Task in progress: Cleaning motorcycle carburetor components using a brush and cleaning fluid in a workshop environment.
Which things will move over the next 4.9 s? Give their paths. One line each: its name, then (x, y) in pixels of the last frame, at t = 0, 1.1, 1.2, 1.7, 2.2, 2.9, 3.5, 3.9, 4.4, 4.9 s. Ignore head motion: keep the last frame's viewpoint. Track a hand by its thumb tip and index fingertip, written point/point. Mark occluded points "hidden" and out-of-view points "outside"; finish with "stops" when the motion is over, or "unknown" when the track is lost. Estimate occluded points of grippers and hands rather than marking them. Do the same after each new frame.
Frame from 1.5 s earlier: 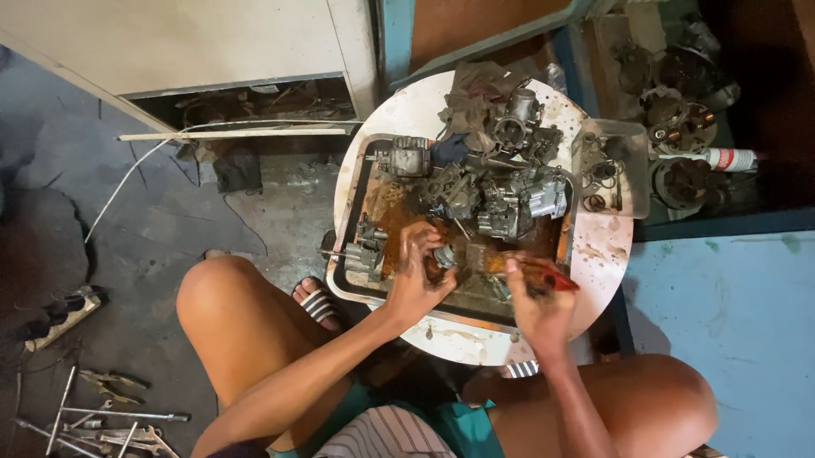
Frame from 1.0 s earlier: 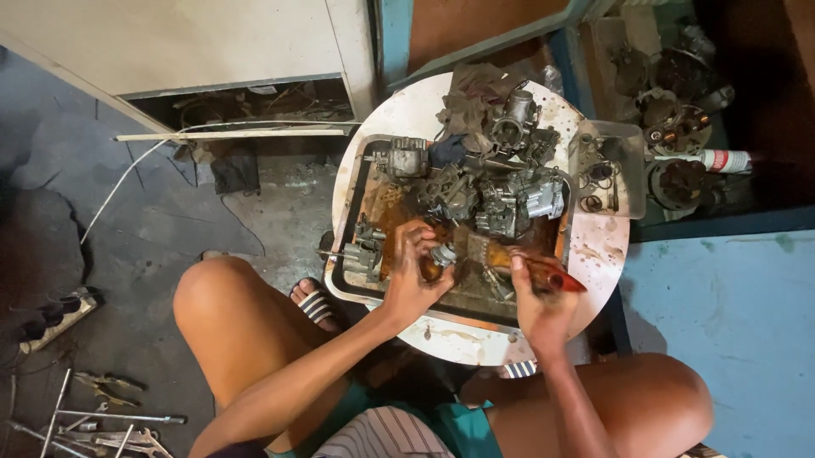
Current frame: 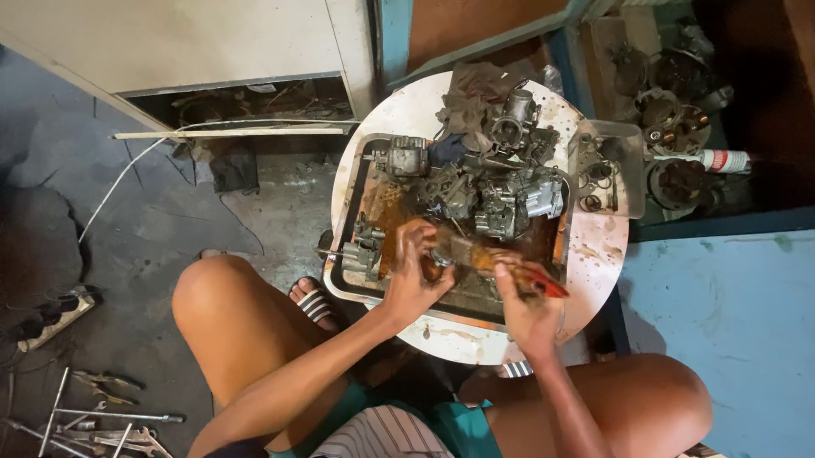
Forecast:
paintbrush with orange-red handle: (499, 261) (523, 248) (517, 254) (506, 259) (523, 247) (526, 246) (537, 253) (535, 251) (536, 250) (528, 251)
small metal carburetor part with orange float: (437, 261) (435, 252) (435, 252) (432, 244) (439, 243) (445, 249) (446, 254) (448, 256) stops
left hand: (449, 266)/(434, 230) (443, 260)/(436, 226) (446, 257)/(436, 227) (438, 245)/(433, 225) (441, 250)/(434, 223) (447, 255)/(441, 231) (444, 259)/(445, 234) (443, 253)/(449, 232) (447, 253)/(463, 234) (448, 258)/(458, 236)
right hand: (486, 264)/(502, 270) (514, 245)/(530, 250) (502, 248)/(517, 254) (490, 259)/(516, 259) (516, 246)/(521, 255) (518, 247)/(525, 253) (537, 248)/(544, 254) (534, 256)/(546, 255) (545, 251)/(558, 269) (537, 255)/(556, 270)

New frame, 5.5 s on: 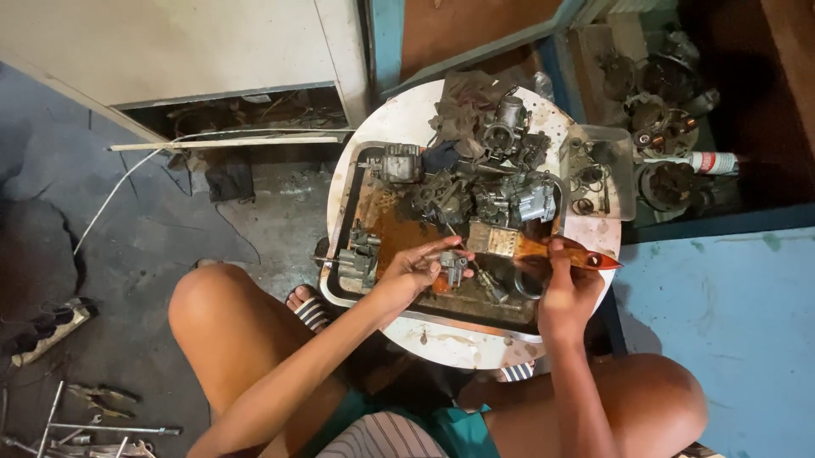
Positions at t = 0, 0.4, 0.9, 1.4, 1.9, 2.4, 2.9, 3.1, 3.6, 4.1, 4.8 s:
paintbrush with orange-red handle: (537, 249) (539, 249) (531, 253) (531, 251) (489, 278) (470, 277) (462, 287) (487, 280) (477, 280) (465, 292) (479, 281)
small metal carburetor part with orange float: (450, 268) (451, 268) (443, 260) (444, 263) (433, 252) (430, 253) (428, 256) (429, 250) (426, 250) (423, 255) (423, 245)
left hand: (446, 265)/(460, 240) (446, 265)/(458, 239) (442, 256)/(454, 232) (442, 257)/(449, 237) (441, 262)/(430, 233) (441, 267)/(431, 234) (444, 266)/(431, 237) (444, 265)/(431, 236) (439, 264)/(426, 231) (435, 263)/(422, 225) (429, 257)/(413, 210)
right hand: (553, 242)/(551, 247) (559, 241)/(554, 247) (544, 247)/(539, 253) (542, 251)/(544, 263) (474, 277)/(478, 277) (464, 283)/(466, 284) (453, 295)/(453, 290) (485, 285)/(483, 276) (472, 286)/(471, 284) (460, 309)/(463, 292) (477, 293)/(472, 290)

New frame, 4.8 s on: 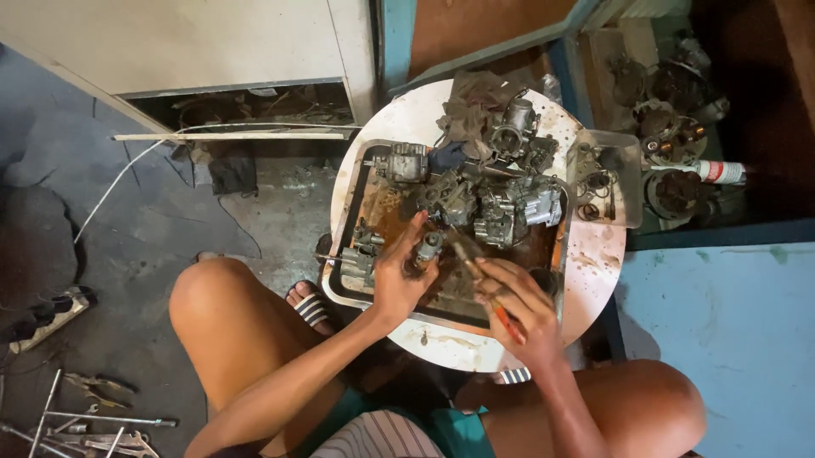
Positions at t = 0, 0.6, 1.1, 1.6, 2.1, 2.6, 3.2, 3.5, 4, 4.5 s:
paintbrush with orange-red handle: (484, 285) (471, 286) (497, 265) (507, 270) (492, 280) (497, 276) (518, 269) (519, 269) (527, 267) (468, 266)
small metal carburetor part with orange float: (428, 247) (424, 252) (433, 249) (434, 261) (431, 262) (435, 257) (438, 257) stops
left hand: (433, 258)/(419, 211) (435, 261)/(420, 214) (433, 250)/(420, 220) (435, 246)/(435, 242) (430, 249)/(436, 249) (431, 240)/(439, 254) (444, 249)/(450, 257) (439, 246)/(449, 259) (429, 234)/(456, 254) (416, 230)/(455, 255)
right hand: (481, 297)/(476, 294) (468, 300)/(472, 302) (488, 267)/(493, 266) (493, 272)/(498, 275) (480, 284)/(485, 285) (490, 281)/(491, 280) (523, 280)/(571, 265) (522, 277)/(575, 263) (517, 276)/(528, 265) (469, 269)/(462, 245)

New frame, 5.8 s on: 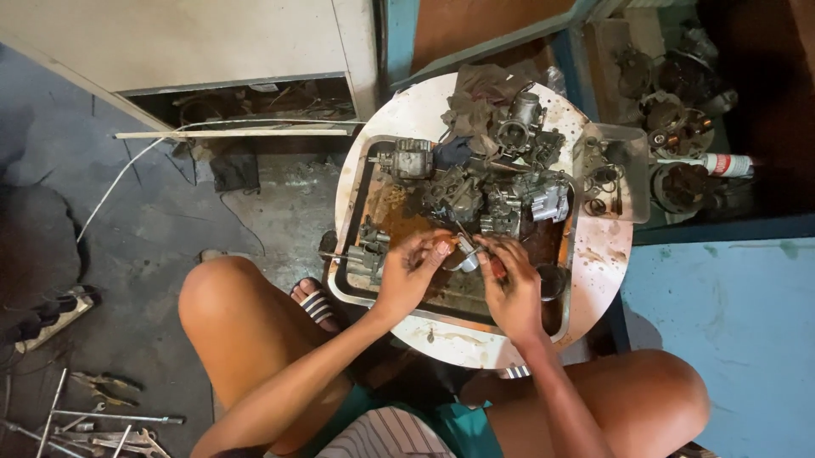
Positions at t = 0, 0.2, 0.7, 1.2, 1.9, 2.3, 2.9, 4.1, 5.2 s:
paintbrush with orange-red handle: (484, 254) (486, 254) (490, 256) (491, 256) (493, 259) (495, 258) (504, 263) (511, 259) (498, 272)
left hand: (444, 244)/(448, 232) (447, 246)/(450, 234) (457, 251)/(456, 236) (459, 255)/(459, 242) (454, 249)/(460, 237) (450, 242)/(458, 249) (443, 231)/(453, 257) (444, 236)/(453, 222) (466, 263)/(448, 203)
right hand: (481, 256)/(481, 244) (483, 255)/(481, 244) (488, 259)/(487, 245) (491, 257)/(488, 243) (493, 254)/(490, 251) (492, 261)/(485, 253) (489, 265)/(478, 276) (495, 256)/(486, 285) (482, 265)/(484, 255)

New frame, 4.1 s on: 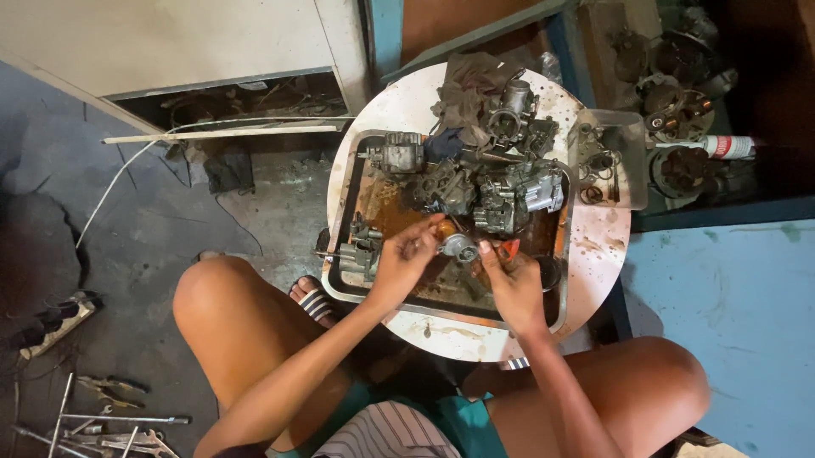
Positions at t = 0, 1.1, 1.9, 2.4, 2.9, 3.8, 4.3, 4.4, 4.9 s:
paintbrush with orange-red handle: (504, 251) (490, 264) (490, 270) (491, 263) (510, 257) (523, 246) (503, 256) (507, 247) (509, 258)
small metal carburetor part with orange float: (456, 242) (452, 244) (455, 246) (440, 235) (437, 238) (429, 229) (431, 229) (428, 226) (412, 212)
left hand: (435, 230)/(444, 215) (455, 256)/(436, 195) (451, 258)/(438, 220) (438, 249)/(431, 209) (446, 258)/(432, 215) (434, 246)/(425, 204) (421, 248)/(422, 207) (418, 239)/(423, 200) (409, 217)/(404, 189)
right hand: (487, 247)/(480, 277) (474, 258)/(475, 247) (478, 264)/(478, 254) (476, 266)/(481, 248) (561, 295)/(517, 265) (528, 261)/(520, 254) (520, 278)/(507, 264) (516, 267)/(512, 261) (515, 274)/(510, 270)

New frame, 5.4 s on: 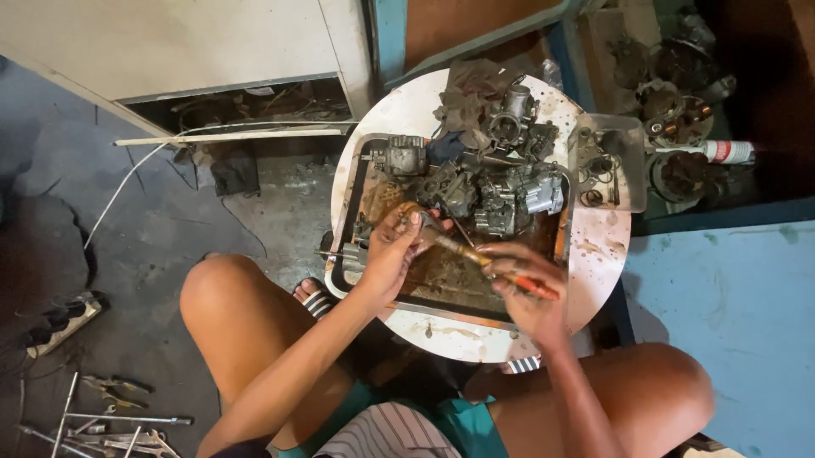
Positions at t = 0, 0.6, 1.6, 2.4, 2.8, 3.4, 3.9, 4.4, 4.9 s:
paintbrush with orange-red handle: (490, 265) (502, 256) (581, 258) (571, 276) (568, 276) (549, 280) (585, 272) (513, 263) (519, 253)
small metal carburetor part with orange float: (418, 223) (419, 225) (428, 237) (434, 251) (436, 254) (439, 254) (443, 259) (442, 257) (448, 252)
left hand: (415, 218)/(414, 209) (411, 219)/(413, 215) (413, 222)/(417, 220) (421, 232)/(419, 233) (425, 230)/(425, 228) (430, 243)/(424, 239) (436, 242)/(433, 244) (441, 234)/(447, 243) (442, 236)/(449, 243)
right hand: (488, 278)/(498, 274) (508, 271)/(501, 264) (571, 248)/(577, 262) (556, 266)/(565, 276) (549, 270)/(561, 278) (526, 272)/(534, 270) (586, 255)/(585, 278) (515, 255)/(528, 262) (509, 240)/(519, 252)

